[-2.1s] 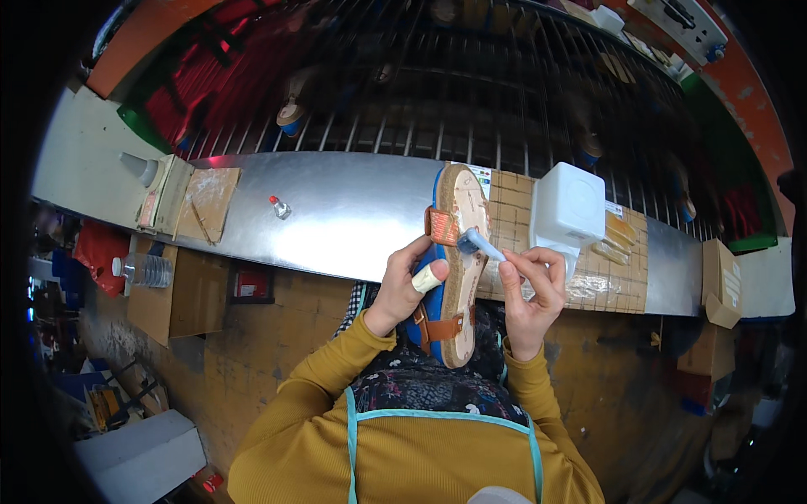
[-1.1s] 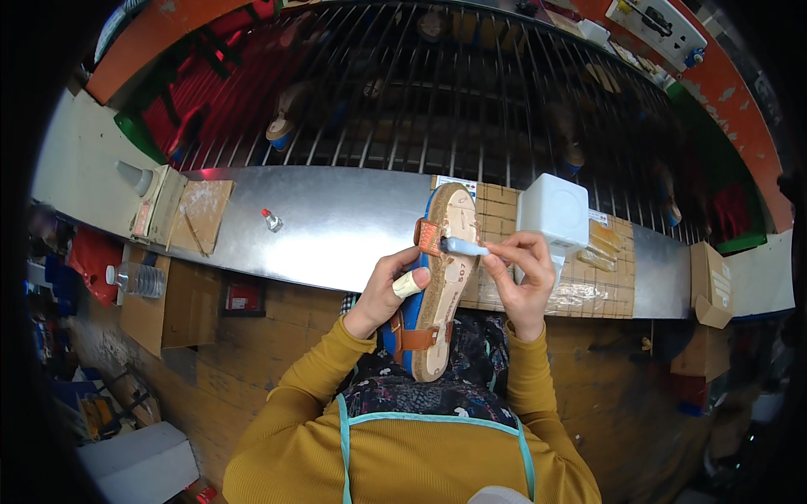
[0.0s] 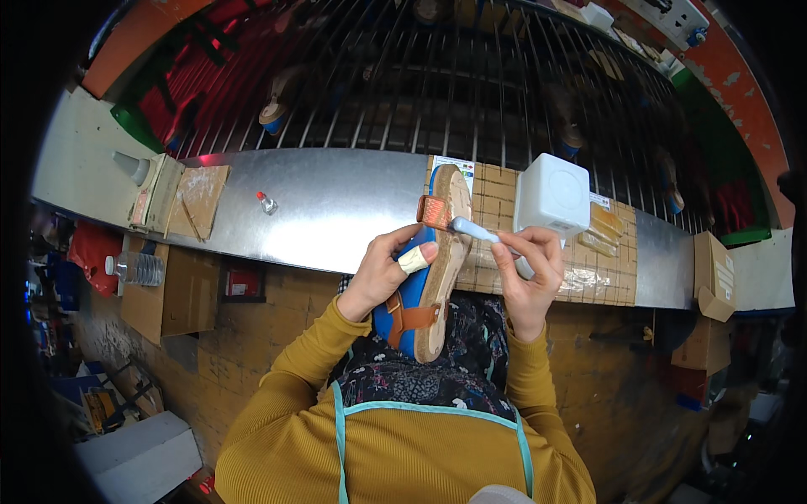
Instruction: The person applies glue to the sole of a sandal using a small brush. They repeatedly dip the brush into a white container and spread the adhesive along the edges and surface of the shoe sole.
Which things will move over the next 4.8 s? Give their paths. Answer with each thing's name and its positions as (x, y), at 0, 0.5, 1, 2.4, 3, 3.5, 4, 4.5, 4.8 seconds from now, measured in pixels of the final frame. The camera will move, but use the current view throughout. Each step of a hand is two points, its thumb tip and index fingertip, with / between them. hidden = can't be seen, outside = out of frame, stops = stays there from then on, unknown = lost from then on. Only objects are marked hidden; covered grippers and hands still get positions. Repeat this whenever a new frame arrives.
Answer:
cork-soled sandal with brown straps on blue last: (431, 265) (436, 270) (441, 268) (433, 250) (416, 245) (401, 222) (409, 222) (401, 215) (380, 201)
small pale blue glue brush: (482, 233) (488, 231) (488, 233) (464, 276) (456, 256) (449, 283) (451, 254) (456, 273) (452, 281)
left hand: (432, 244)/(433, 232) (433, 238)/(449, 245) (433, 229)/(453, 241) (413, 204)/(443, 208) (381, 195)/(436, 195) (361, 187)/(402, 180) (376, 192)/(408, 183) (367, 179)/(403, 174) (344, 178)/(376, 173)
right hand: (494, 245)/(501, 235) (496, 239)/(502, 226) (497, 242)/(503, 229) (474, 280)/(480, 265) (477, 253)/(480, 237) (461, 289)/(465, 277) (460, 268)/(469, 255) (462, 280)/(465, 269) (461, 286)/(465, 276)

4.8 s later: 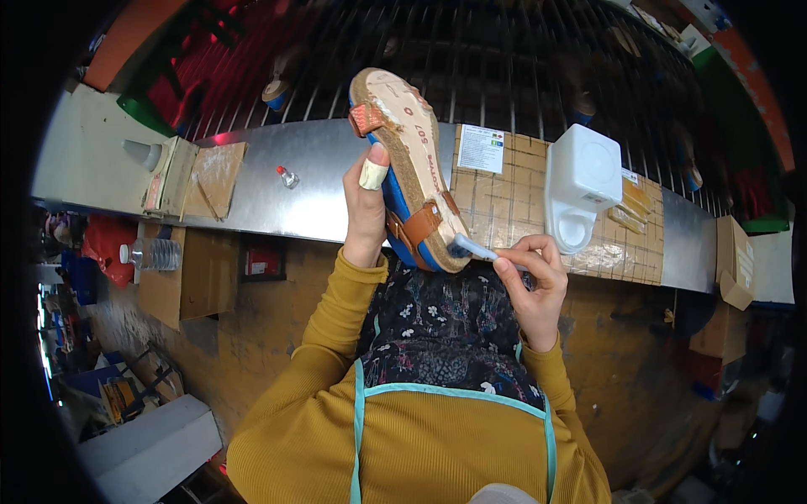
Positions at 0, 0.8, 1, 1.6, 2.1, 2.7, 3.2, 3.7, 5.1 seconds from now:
cork-soled sandal with brown straps on blue last: (410, 170) (407, 168) (413, 167) (439, 178) (441, 186) (438, 191) (425, 172) (423, 174) (363, 79)
small pale blue glue brush: (485, 253) (481, 260) (488, 262) (479, 246) (469, 267) (473, 268) (461, 280) (462, 278) (504, 208)
left hand: (372, 145)/(404, 141) (358, 127)/(402, 121) (364, 121)/(412, 114) (394, 123)/(445, 125) (391, 135)/(453, 138) (387, 136)/(455, 142) (380, 128)/(433, 125) (384, 134)/(429, 131) (342, 83)/(365, 83)
right hand: (494, 259)/(499, 248) (485, 265)/(496, 246) (491, 268)/(501, 252) (484, 260)/(494, 243) (474, 276)/(483, 259) (477, 269)/(485, 253) (471, 275)/(480, 258) (469, 280)/(474, 266) (511, 211)/(489, 215)

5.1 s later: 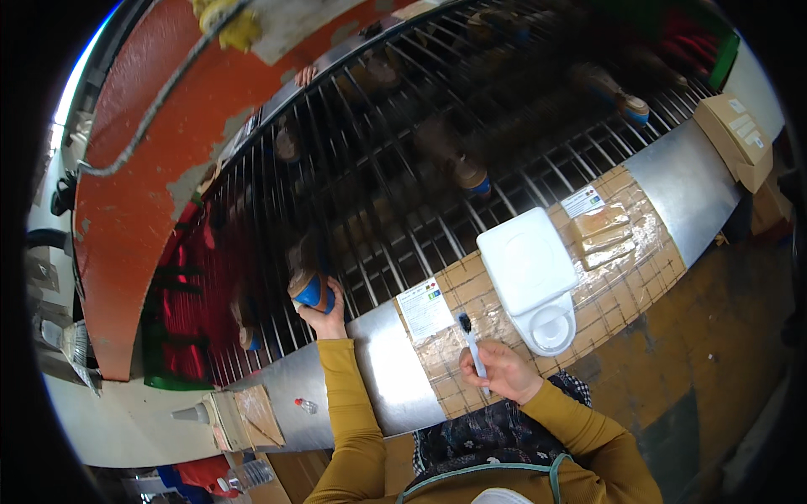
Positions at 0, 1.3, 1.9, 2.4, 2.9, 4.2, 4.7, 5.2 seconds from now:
cork-soled sandal with brown straps on blue last: (309, 277) (298, 289) stops
small pale blue glue brush: (474, 352) (497, 141) (426, 170) (436, 376) (445, 368) (585, 302) (588, 316) (582, 316)
cork-soled sandal with brown straps on blue last: (459, 164) (456, 154) (360, 244) (357, 398) (373, 402) (330, 479) (339, 481) (337, 474)
left hand: (296, 293)/(313, 278) (379, 280)/(348, 267) (358, 279)/(397, 252) (378, 358)/(402, 342) (367, 361)/(395, 332) outside/(284, 431) outside/(281, 464) outside/(286, 443)
right hand: (481, 350)/(465, 367) (468, 175)/(498, 158) (384, 229)/(419, 201) (415, 408)/(435, 393) (430, 407)/(448, 389) (590, 304)/(591, 296) (599, 317)/(598, 310) (597, 320)/(590, 315)

